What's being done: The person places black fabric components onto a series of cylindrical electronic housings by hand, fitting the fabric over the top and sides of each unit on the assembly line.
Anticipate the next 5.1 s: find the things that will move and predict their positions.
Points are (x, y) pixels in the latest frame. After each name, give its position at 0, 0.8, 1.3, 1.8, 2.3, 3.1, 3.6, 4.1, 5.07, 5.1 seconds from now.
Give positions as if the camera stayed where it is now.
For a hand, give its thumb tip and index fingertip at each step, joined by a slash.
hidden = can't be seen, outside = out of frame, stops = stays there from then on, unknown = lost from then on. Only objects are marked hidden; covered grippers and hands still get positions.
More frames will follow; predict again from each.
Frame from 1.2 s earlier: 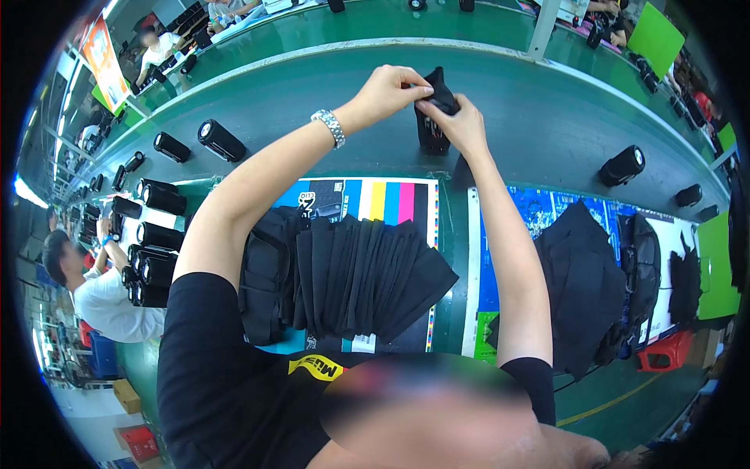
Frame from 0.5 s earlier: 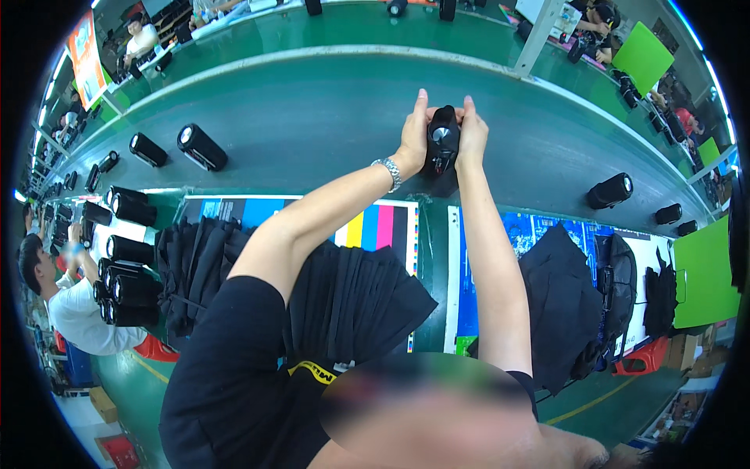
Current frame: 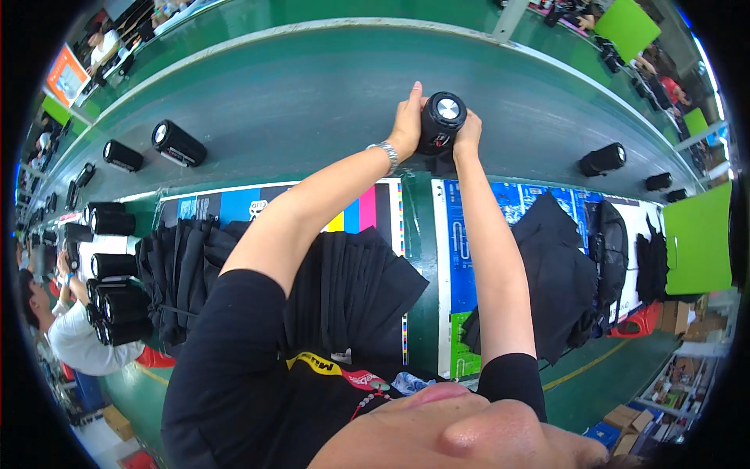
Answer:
black cylindrical speaker housing: (441, 124) (546, 145) stops
black fabric sleeve: (441, 129) (548, 145) stops
black fabric sleeve: hidden (321, 155) (358, 172) (305, 207) (237, 279) (232, 189) (266, 100) (287, 101) (308, 122) (315, 121)
black cylindrical speaker housing: (179, 143) (179, 143) (179, 143) (179, 143) (179, 143) (179, 143) (179, 143) (179, 143) (249, 136) (258, 135)
left hand: (412, 79)/(435, 104) (301, 142)/(321, 147) (324, 168)/(342, 159) (281, 158)/(307, 162) (184, 212)/(196, 230) (203, 165)/(221, 157) (238, 91)/(245, 89) (257, 95)/(261, 98) (275, 81)/(297, 85) (274, 74)/(309, 84)
right hand: (460, 96)/(453, 108) (356, 158)/(362, 150) (361, 163)/(364, 157) (290, 219)/(305, 192) (250, 258)/(247, 266) (240, 145)/(248, 145) (276, 78)/(284, 83) (301, 94)/(300, 101) (329, 118)/(336, 119) (333, 116)/(340, 118)

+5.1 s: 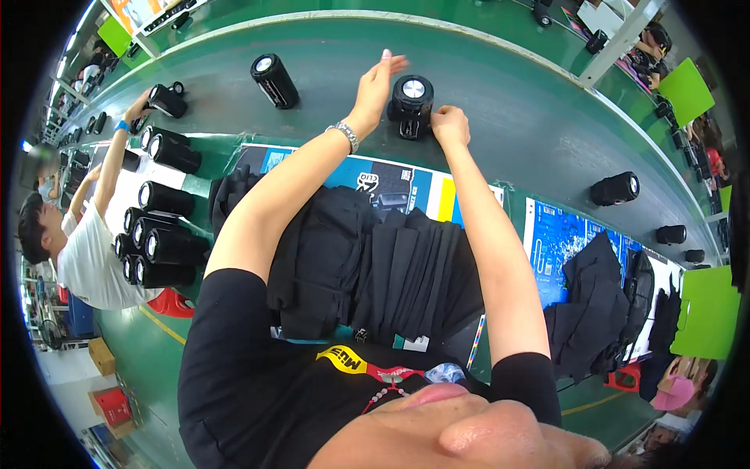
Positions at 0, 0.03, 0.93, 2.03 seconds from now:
black fabric sleeve: (411, 109) (418, 110) (418, 100) (481, 83)
black cylindrical speaker housing: (411, 107) (420, 109) (436, 127) (513, 116)
left hand: (400, 60)/(415, 71) (405, 53)/(430, 74) (367, 64)/(420, 66) (506, 31)/(492, 40)
right hand: (435, 111)/(439, 114) (439, 110)/(443, 114) (464, 95)/(442, 110) (469, 90)/(484, 92)

